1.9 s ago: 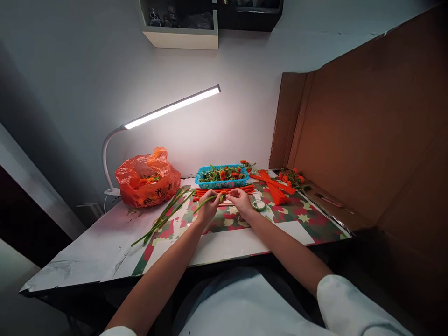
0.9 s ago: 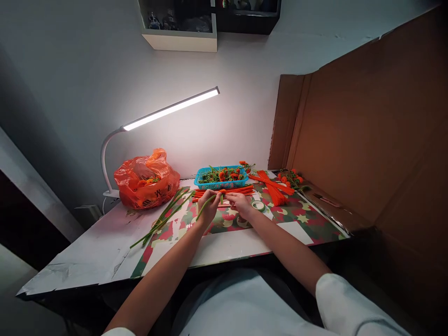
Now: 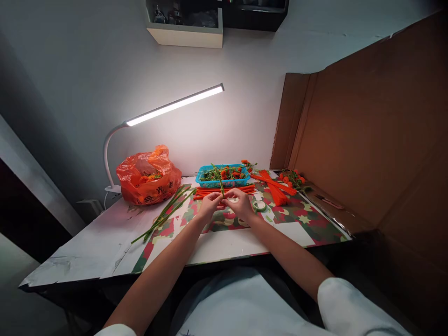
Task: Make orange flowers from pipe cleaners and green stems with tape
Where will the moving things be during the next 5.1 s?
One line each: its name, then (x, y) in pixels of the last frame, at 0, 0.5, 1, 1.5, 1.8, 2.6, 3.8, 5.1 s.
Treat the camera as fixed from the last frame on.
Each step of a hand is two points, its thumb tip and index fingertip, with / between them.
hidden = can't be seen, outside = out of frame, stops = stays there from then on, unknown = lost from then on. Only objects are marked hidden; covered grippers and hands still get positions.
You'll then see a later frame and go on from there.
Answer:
green pipe cleaner: (223, 190) (228, 190) (232, 191) (231, 191) (231, 192) (226, 193) (222, 198) (222, 193)
right hand: (223, 199)/(224, 199) (225, 195)/(226, 195) (228, 193)/(229, 197) (229, 193)/(231, 197) (227, 196)/(229, 197) (230, 195)/(229, 197) (227, 201)/(230, 202) (226, 192)/(227, 196)

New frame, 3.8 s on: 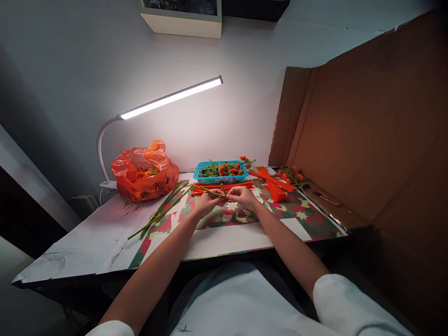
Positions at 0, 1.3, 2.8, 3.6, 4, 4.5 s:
right hand: (225, 197)/(228, 198) (224, 188)/(225, 192) (226, 193)/(226, 196) stops

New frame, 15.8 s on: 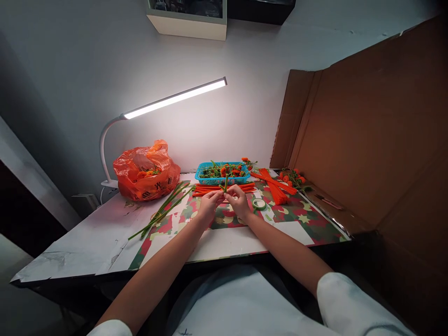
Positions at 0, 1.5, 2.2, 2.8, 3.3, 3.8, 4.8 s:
green pipe cleaner: (225, 189) (222, 190) (219, 192) stops

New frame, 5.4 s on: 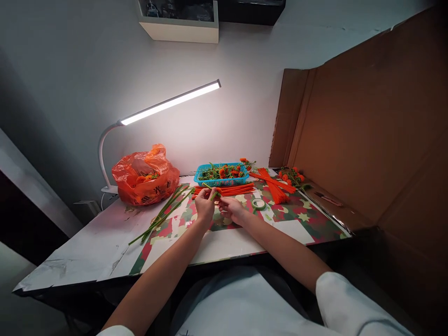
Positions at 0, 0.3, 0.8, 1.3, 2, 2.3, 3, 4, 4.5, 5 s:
green pipe cleaner: (216, 193) (215, 192) (223, 189) (224, 191) (226, 188) stops
left hand: (216, 188)/(214, 193) (219, 188)/(216, 194) (226, 193)/(225, 188) (229, 195)/(226, 190) (223, 193)/(222, 192) (224, 193)/(223, 195) (227, 194)/(222, 193) (228, 200)/(223, 200) (224, 193)/(221, 194) (223, 192)/(222, 196)
right hand: (218, 195)/(219, 200) (219, 194)/(222, 201) (228, 192)/(231, 198) (227, 191)/(230, 197) (224, 192)/(223, 187) (224, 193)/(222, 192) (224, 192)/(226, 193) (224, 192)/(226, 195) (226, 189)/(228, 191) (226, 190)/(227, 191)

